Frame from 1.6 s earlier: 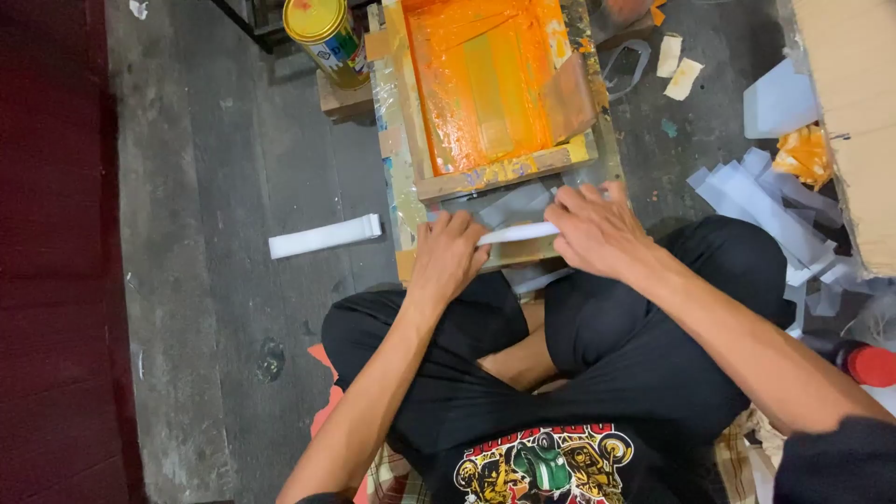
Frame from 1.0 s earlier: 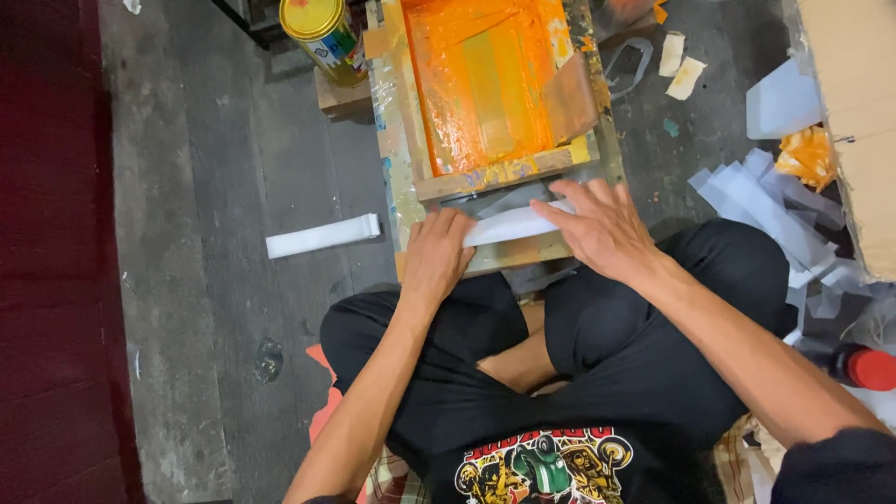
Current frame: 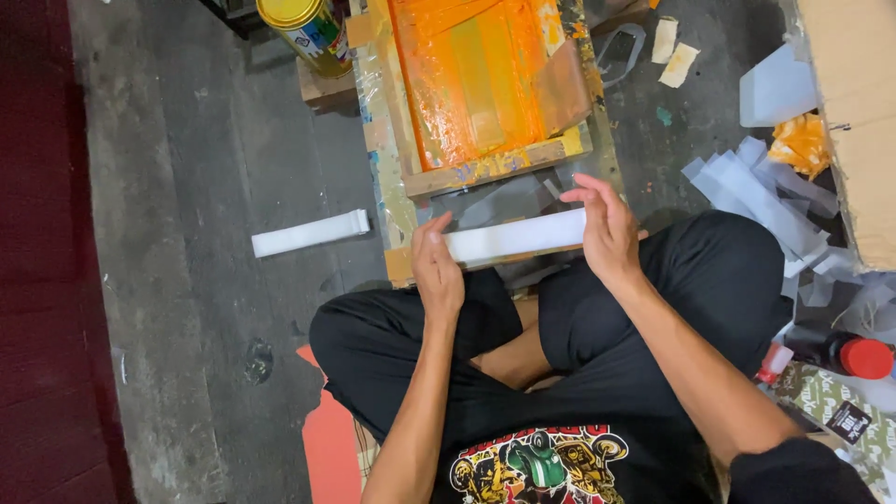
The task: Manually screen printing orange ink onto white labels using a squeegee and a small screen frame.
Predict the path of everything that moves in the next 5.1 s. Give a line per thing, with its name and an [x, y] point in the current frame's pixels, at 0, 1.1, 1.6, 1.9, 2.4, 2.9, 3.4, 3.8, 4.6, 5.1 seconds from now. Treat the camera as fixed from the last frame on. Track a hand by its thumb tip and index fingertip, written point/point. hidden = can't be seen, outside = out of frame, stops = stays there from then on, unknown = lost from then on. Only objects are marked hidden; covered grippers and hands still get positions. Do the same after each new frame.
wooden squeegee: [563, 87] [515, 37] [461, 28] [475, 85] [490, 145] [488, 148] [486, 52] [468, 24] [496, 144] [496, 143]
left hand: [430, 233]/[450, 211] [407, 97]/[376, 81] [397, 53]/[384, 47] [397, 73]/[381, 71] [419, 150]/[395, 139] [415, 152]/[398, 142] [405, 71]/[396, 81] [400, 41]/[393, 60] [423, 140]/[404, 140] [416, 131]/[402, 135]
right hand: [595, 192]/[572, 179] [512, 67]/[524, 59] [473, 53]/[455, 36] [496, 103]/[472, 91] [505, 155]/[494, 138] [502, 156]/[490, 142] [501, 74]/[487, 56] [495, 51]/[474, 23] [506, 156]/[497, 137] [501, 157]/[501, 140]

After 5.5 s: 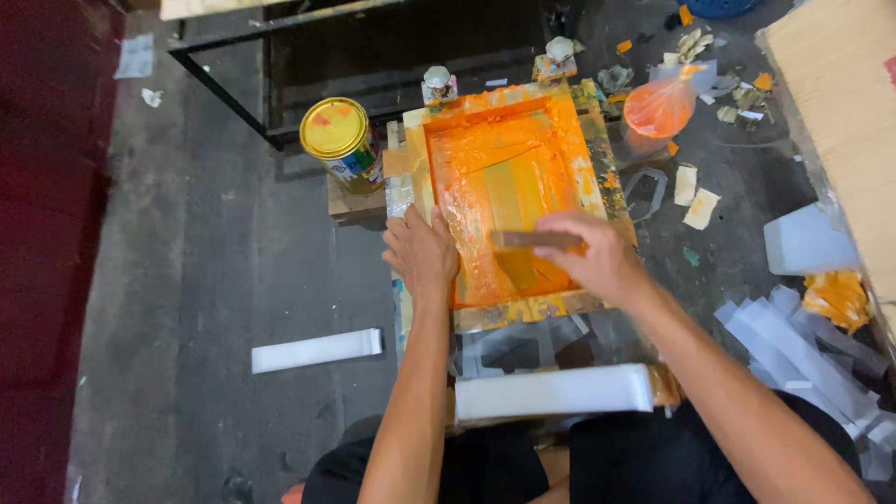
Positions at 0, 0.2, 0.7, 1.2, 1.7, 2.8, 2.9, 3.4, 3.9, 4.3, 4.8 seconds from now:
wooden squeegee: [538, 239] [518, 185] [522, 236] [525, 300] [525, 305] [516, 189] [519, 203] [532, 309] [525, 301] [525, 298] [530, 216]
left hand: [435, 206]/[416, 210] [435, 180]/[417, 184] [441, 192]/[420, 191] [445, 259]/[422, 251] [442, 262]/[420, 256] [444, 177]/[423, 173] [445, 176]/[421, 171] [441, 253]/[423, 248] [439, 263]/[422, 260] [439, 256]/[421, 253] [440, 202]/[428, 205]
right hand: [535, 250]/[536, 231] [526, 193]/[520, 176] [535, 242]/[520, 228] [540, 313]/[528, 300] [536, 316]/[530, 306] [532, 201]/[517, 175] [538, 213]/[515, 187] [542, 319]/[527, 308] [533, 314]/[534, 308] [535, 307]/[529, 301] [544, 224]/[524, 209]

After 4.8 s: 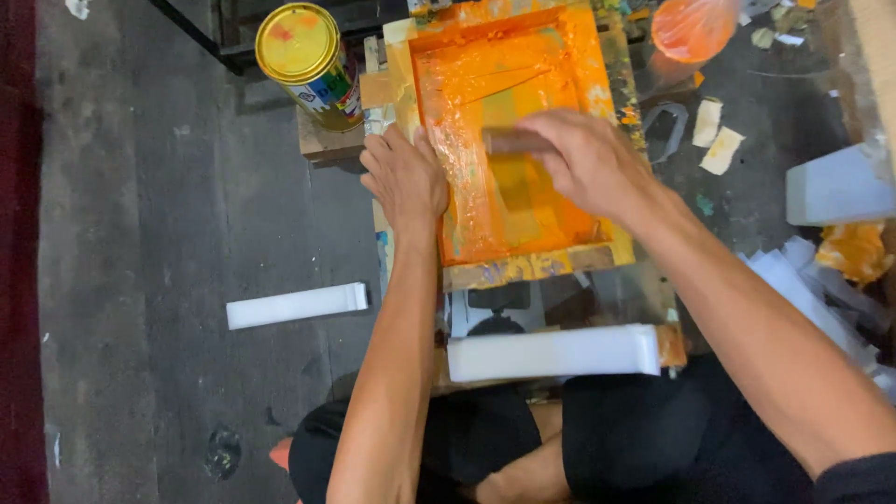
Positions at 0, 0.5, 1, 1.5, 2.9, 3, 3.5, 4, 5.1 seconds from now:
wooden squeegee: [524, 140] [517, 150] [523, 263] [525, 267] [527, 198] [529, 232] [526, 268] [525, 272] [525, 227]
left hand: [416, 127]/[403, 132] [414, 105]/[402, 114] [407, 197]/[400, 196] [408, 218]/[398, 216] [417, 136]/[401, 127] [418, 166]/[400, 158] [415, 227]/[408, 212] [411, 216]/[404, 204] [410, 160]/[401, 161]
right hand: [541, 149]/[518, 131] [544, 153]/[499, 139] [544, 272]/[518, 263] [534, 275]/[520, 272] [547, 201]/[516, 196] [550, 236]/[520, 232] [541, 279]/[519, 270] [542, 273]/[516, 274] [550, 225]/[511, 222]

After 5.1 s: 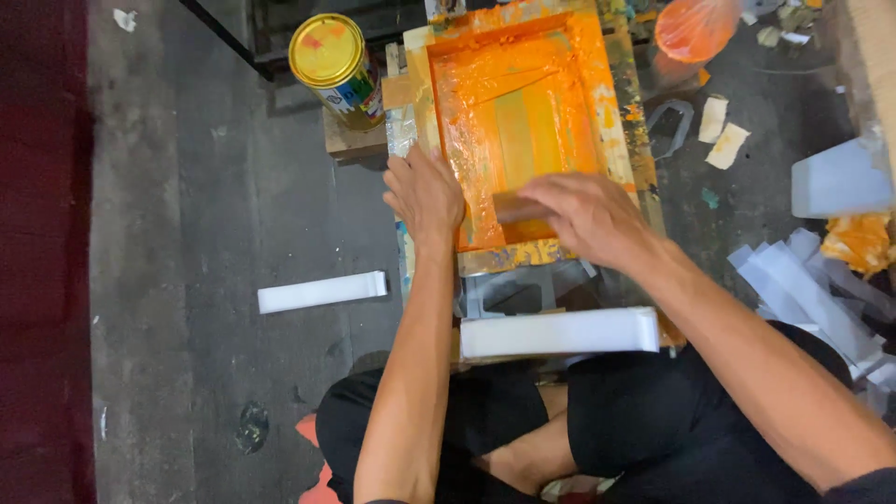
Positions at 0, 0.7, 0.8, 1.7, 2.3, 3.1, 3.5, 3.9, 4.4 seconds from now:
wooden squeegee: [532, 204] [527, 249] [527, 248] [521, 130] [534, 239] [524, 244] [598, 175] [606, 172] [596, 183]
left hand: [431, 147]/[423, 151] [427, 211]/[421, 203] [427, 211]/[421, 201] [432, 142]/[415, 130] [434, 166]/[420, 155] [428, 207]/[421, 196] [429, 205]/[422, 194] [446, 247]/[433, 236] [446, 253]/[417, 235]
right hand: [555, 202]/[519, 199] [541, 258]/[526, 258] [541, 257]/[524, 256] [538, 134]/[515, 114] [554, 239]/[525, 234] [531, 252]/[522, 249] [590, 202]/[610, 179] [597, 206]/[647, 167] [552, 303]/[546, 293]

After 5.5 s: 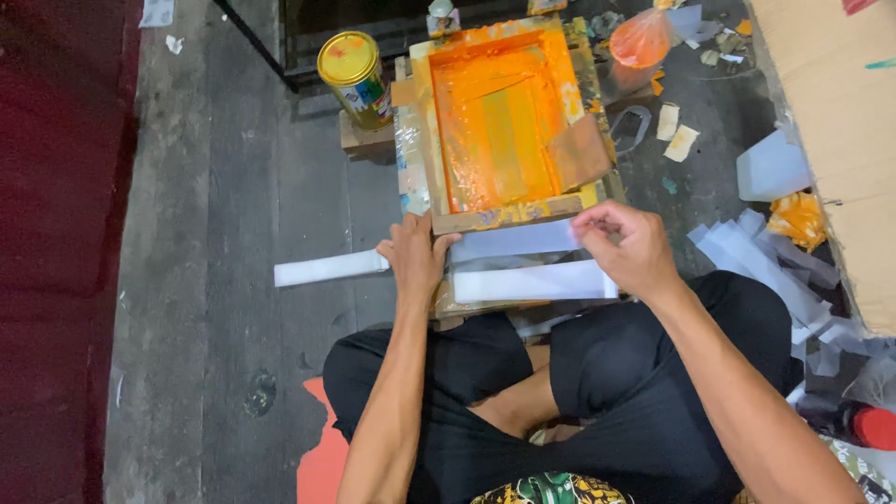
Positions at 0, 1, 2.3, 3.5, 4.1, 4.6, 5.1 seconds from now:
thick stack of white label strips: [533, 283] [533, 283] [533, 283] [551, 265] stops
translucent white label strip: [515, 239] [334, 243] hidden hidden hidden hidden hidden
left hand: [462, 234]/[438, 215] [292, 245]/[281, 241] [454, 259]/[448, 242] [514, 269]/[499, 253] [512, 268]/[496, 255] stops
right hand: [581, 232]/[572, 224] [384, 231]/[382, 229] [518, 236]/[504, 226] [582, 246]/[600, 228] [596, 237]/[606, 242] [600, 247]/[609, 233] [611, 238]/[611, 237]

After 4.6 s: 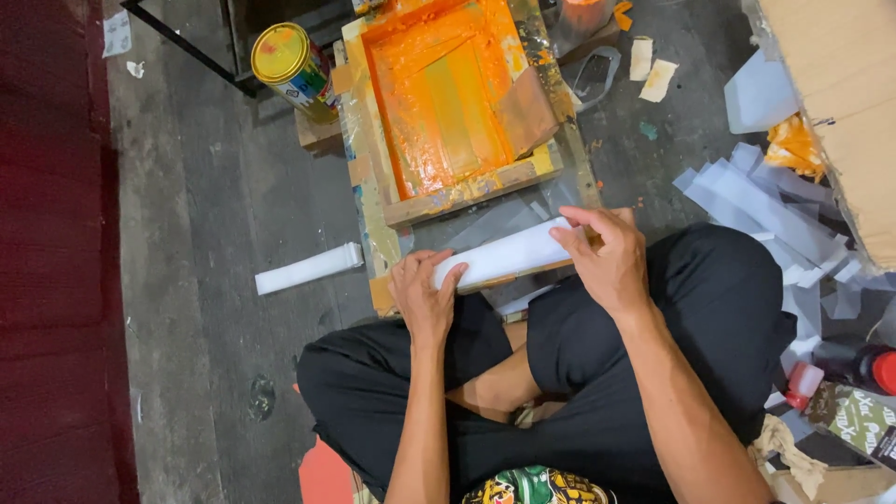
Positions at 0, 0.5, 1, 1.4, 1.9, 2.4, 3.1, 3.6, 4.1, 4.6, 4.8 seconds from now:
orange-inked wooden screen frame: [449, 101] [449, 101] [449, 101] [449, 101] [437, 102] [424, 50] [429, 47] [429, 47] [428, 44] [435, 55] [440, 82]
thick stack of white label strips: [507, 255] [504, 256] [490, 267] stops
translucent white label strip: hidden hidden [511, 254] [512, 244] [519, 225] [439, 168] [441, 150] [432, 153] [417, 156] [387, 197] [387, 197]
left hand: [466, 260]/[449, 250] [464, 265]/[446, 253] [526, 273]/[525, 259] [448, 266]/[449, 257] [403, 228]/[382, 218] [332, 128]/[318, 132] [338, 124]/[324, 128] [338, 124]/[324, 127] [338, 125]/[324, 127] [352, 149]/[336, 149] [377, 190]/[363, 189]
right hand: [550, 229]/[559, 213] [558, 219]/[560, 217] [530, 248]/[528, 245] [591, 207]/[590, 203] [610, 223]/[583, 206] [513, 224]/[499, 203] [473, 222]/[468, 193] [472, 225]/[469, 195] [473, 225]/[468, 195] [502, 227]/[484, 204] [561, 227]/[542, 213]

